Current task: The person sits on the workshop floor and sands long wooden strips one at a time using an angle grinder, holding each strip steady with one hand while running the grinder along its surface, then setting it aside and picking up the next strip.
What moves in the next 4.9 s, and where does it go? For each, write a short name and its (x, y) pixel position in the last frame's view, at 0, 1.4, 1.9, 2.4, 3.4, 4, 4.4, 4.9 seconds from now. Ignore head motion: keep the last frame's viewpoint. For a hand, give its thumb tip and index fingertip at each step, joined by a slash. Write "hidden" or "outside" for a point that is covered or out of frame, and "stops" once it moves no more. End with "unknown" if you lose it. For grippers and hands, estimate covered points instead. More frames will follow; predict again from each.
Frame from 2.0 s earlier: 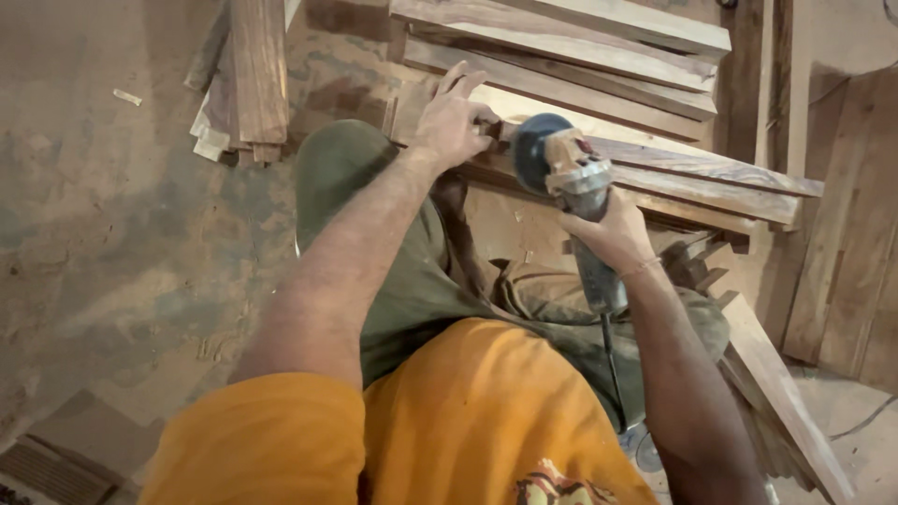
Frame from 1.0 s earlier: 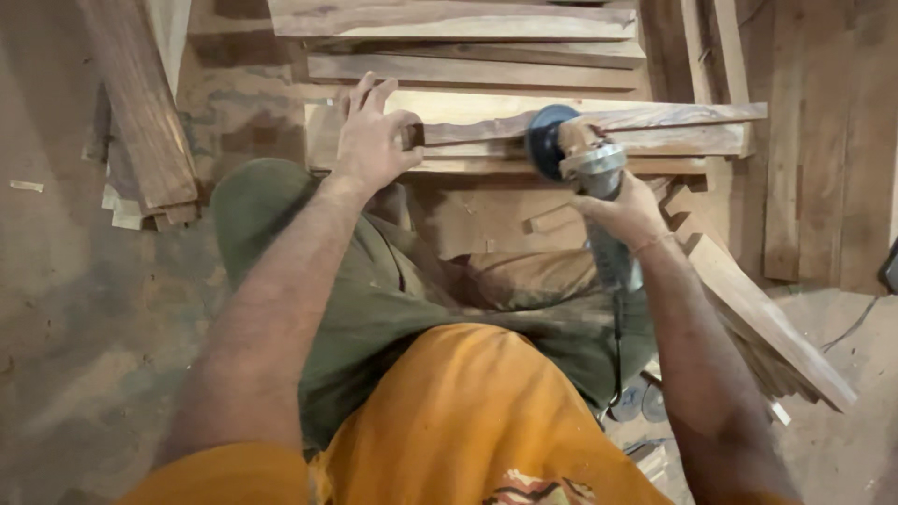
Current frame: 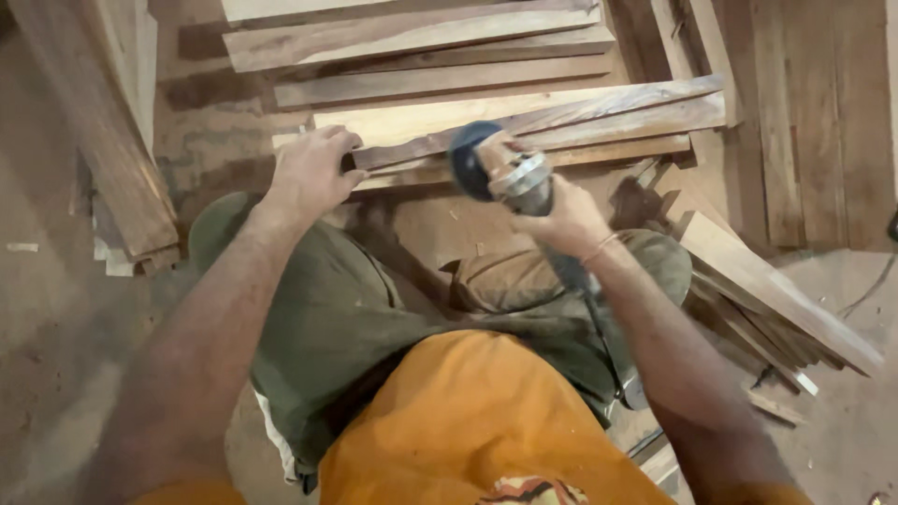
angle grinder: (526, 192) (638, 176) (542, 186) (650, 173) (629, 170) (611, 176) (588, 175) (620, 177)
tapered dark-grained wooden strip: (544, 119) (486, 131) (490, 132) (491, 131) (436, 138) (440, 136) (404, 142) (401, 141)
left hand: (362, 176)/(355, 148) (330, 175)/(332, 141) (415, 166)/(402, 131) (415, 166)/(402, 138) (402, 160)/(394, 132) (437, 162)/(426, 128) (410, 161)/(401, 133) (411, 163)/(400, 134)
right hand: (515, 221)/(538, 184) (612, 188)/(623, 176) (532, 215)/(553, 185) (629, 190)/(643, 180) (610, 190)/(623, 174) (593, 198)/(607, 180) (576, 203)/(590, 180) (601, 198)/(617, 181)

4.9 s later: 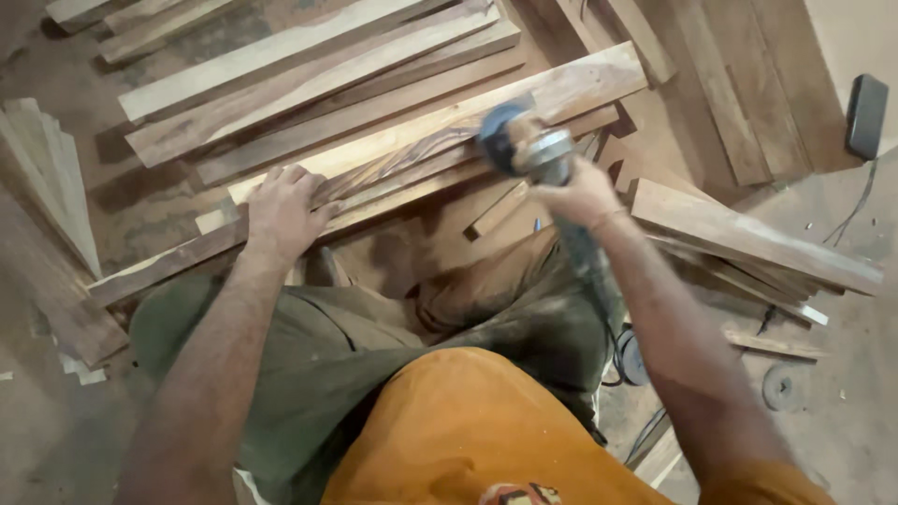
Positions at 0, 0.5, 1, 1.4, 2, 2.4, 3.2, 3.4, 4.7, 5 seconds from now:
angle grinder: (550, 167) (575, 147) (624, 203) (628, 202) (630, 205) (624, 199) (449, 203) (449, 205) (421, 194) (436, 192)
tapered dark-grained wooden strip: (323, 189) (326, 189) (358, 170) (431, 128) (492, 133) (492, 129) (482, 123) (479, 125) (462, 130) (461, 133)
left hand: (339, 208)/(321, 183) (339, 206)/(323, 182) (211, 260)/(177, 228) (285, 217)/(246, 201) (378, 191)/(364, 166) (344, 204)/(327, 181) (336, 211)/(316, 187) (338, 211)/(316, 188) (328, 206)/(322, 184) (335, 209)/(326, 188)
right hand: (534, 193)/(550, 171) (554, 169)/(566, 163) (631, 198)/(620, 187) (643, 201)/(618, 188) (642, 203)/(615, 192) (637, 202)/(612, 198) (443, 236)/(452, 195) (445, 237)/(459, 198) (416, 228)/(425, 183) (430, 227)/(438, 180)

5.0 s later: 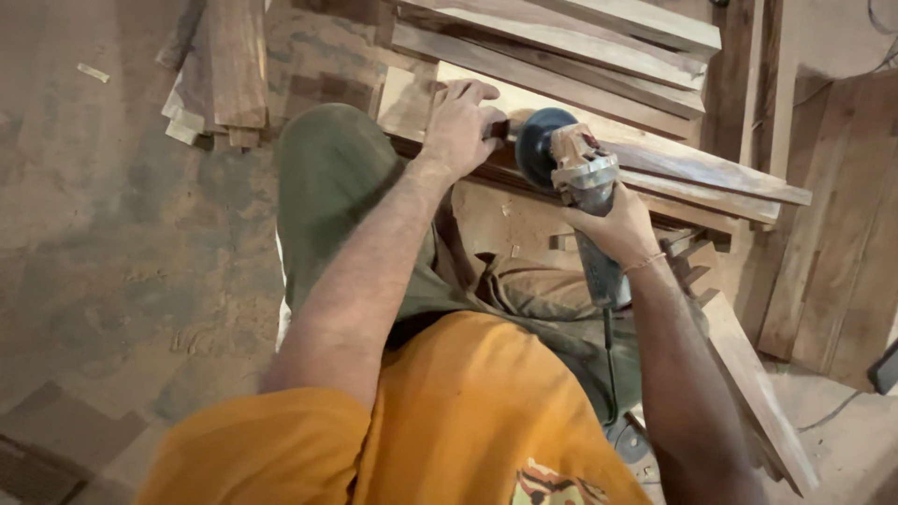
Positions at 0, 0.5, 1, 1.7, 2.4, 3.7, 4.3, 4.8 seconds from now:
angle grinder: (588, 191) (657, 234) (580, 189) (628, 222) (581, 183) (606, 216) (682, 243) (566, 200)
tapered dark-grained wooden strip: (652, 160) (660, 161) (652, 161) (656, 163) (653, 161) (665, 164) (668, 163) (630, 157)
left hand: (494, 146)/(502, 124) (497, 148)/(501, 124) (489, 142)/(502, 123) (499, 150)/(503, 127) (489, 144)/(504, 124) (496, 151)/(499, 128) (501, 156)/(503, 118) (443, 140)/(446, 111)
right hand: (566, 215)/(591, 183) (634, 235)/(641, 227) (559, 214)/(584, 182) (603, 232)/(618, 215) (559, 207)/(582, 178) (585, 233)/(611, 210) (656, 245)/(664, 237) (546, 225)/(575, 193)

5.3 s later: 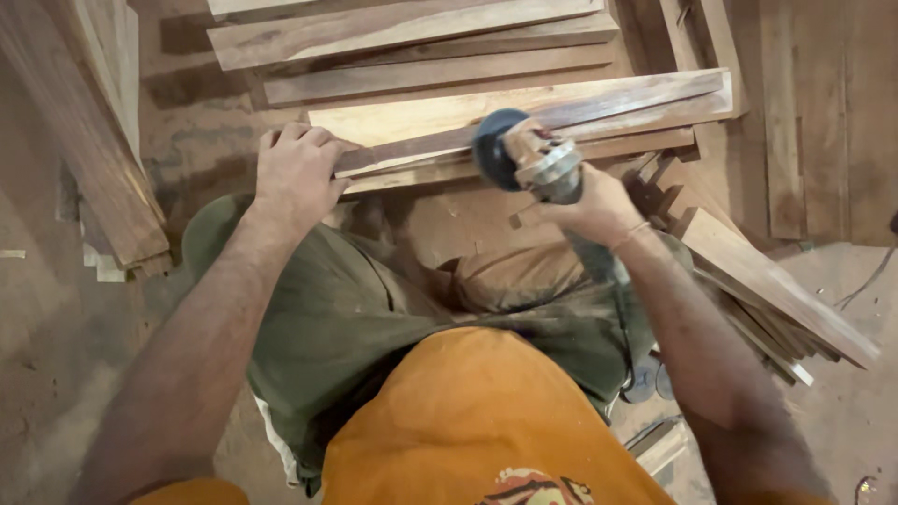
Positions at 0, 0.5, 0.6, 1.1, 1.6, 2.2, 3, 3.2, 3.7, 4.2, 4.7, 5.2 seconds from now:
angle grinder: (556, 181) (647, 178) (626, 183) (575, 175) (652, 166) (528, 184) (643, 173) (548, 184) (625, 173) (553, 175) (605, 153) (637, 151)
tapered dark-grained wooden strip: (533, 119) (522, 126) (518, 124) (533, 116) (504, 127) (455, 139) (470, 134) (451, 138) (456, 138) (419, 131) stops
left hand: (349, 186)/(353, 150) (349, 184)/(348, 149) (369, 184)/(354, 144) (405, 171)/(393, 141) (389, 170)/(376, 141) (401, 165)/(382, 137) (398, 167)/(380, 139) (388, 168)/(370, 141) (385, 171)/(369, 143) (340, 174)/(325, 138) (407, 155)/(389, 130) (408, 157)/(390, 131)
right hand: (542, 213)/(562, 178) (622, 187)/(629, 177) (601, 196)/(611, 182) (561, 206)/(578, 181) (629, 177)/(634, 171) (520, 219)/(540, 183) (619, 182)/(627, 175) (536, 216)/(559, 193) (604, 196)/(623, 177) (543, 208)/(563, 184) (585, 179)/(604, 155) (612, 166)/(626, 159)

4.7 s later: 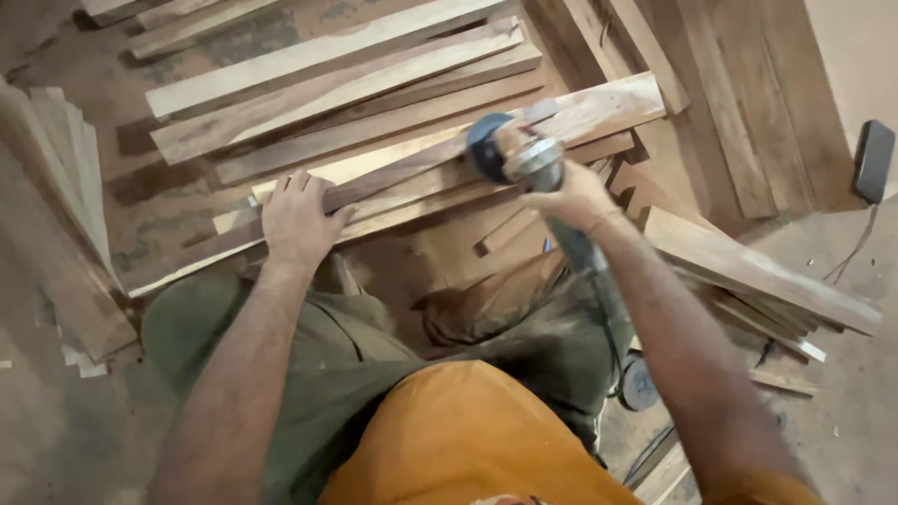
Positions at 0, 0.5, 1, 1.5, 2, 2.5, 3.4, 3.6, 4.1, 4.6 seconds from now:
angle grinder: (540, 174) (572, 166) (573, 158) (502, 196) (626, 170) (640, 228) (623, 225) (625, 225) (623, 222) (618, 223)
tapered dark-grained wooden strip: (358, 188) (358, 189) (358, 189) (360, 188) (366, 182) (371, 177) (391, 174) (383, 170) stops
left hand: (351, 210)/(328, 190) (351, 211)/(328, 191) (352, 210)/(329, 188) (354, 209)/(330, 190) (349, 210)/(327, 191) (343, 207)/(319, 177) (362, 187)/(357, 171) (355, 184)/(341, 174) (350, 187)/(334, 181) (306, 228)/(293, 198)
right hand: (524, 201)/(542, 175) (551, 184)/(566, 175) (553, 177)/(563, 166) (494, 222)/(511, 194) (605, 171)/(613, 168) (656, 230)/(628, 209) (648, 231)/(621, 213) (648, 228)/(619, 215) (658, 217)/(607, 217) (634, 228)/(603, 215)

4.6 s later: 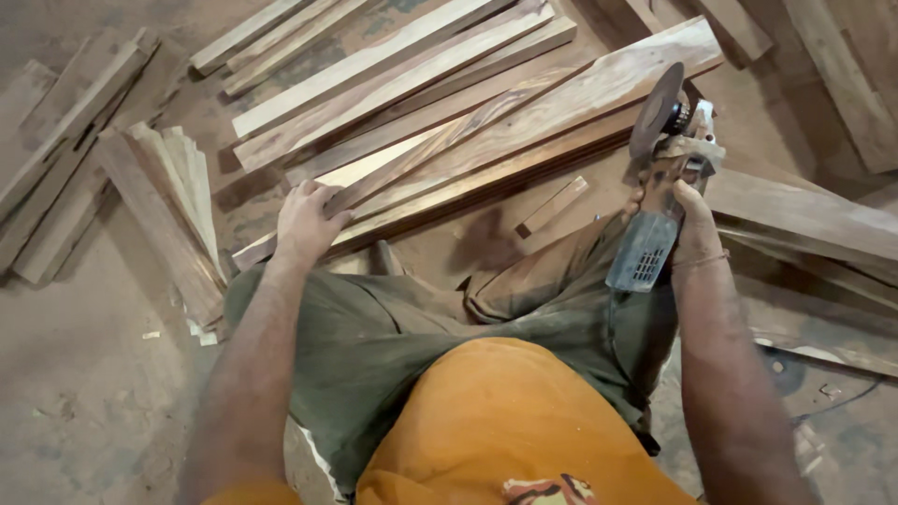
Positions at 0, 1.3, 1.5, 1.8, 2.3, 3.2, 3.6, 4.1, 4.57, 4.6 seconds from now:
angle grinder: (662, 182) (606, 142) (553, 160) (503, 175) (670, 196) (679, 269) (645, 280) (664, 245) (654, 269) (654, 269)
tapered dark-grained wooden strip: (413, 159) (419, 163) (419, 161) (414, 165) (423, 159) (527, 96) (816, 286) outside outside outside
left hand: (352, 215)/(340, 190) (360, 214)/(351, 188) (359, 214)/(352, 190) (359, 214)/(350, 188) (347, 215)/(333, 192) (385, 244)/(367, 209) (681, 356)/(667, 305) (856, 391)/(840, 338) (546, 192)/(550, 180) (507, 179)/(509, 170)
right hand: (679, 185)/(647, 177) (581, 161)/(598, 149) (540, 187)/(561, 167) (497, 207)/(522, 171) (661, 196)/(651, 191) (704, 267)/(663, 249) (670, 258)/(641, 252) stops

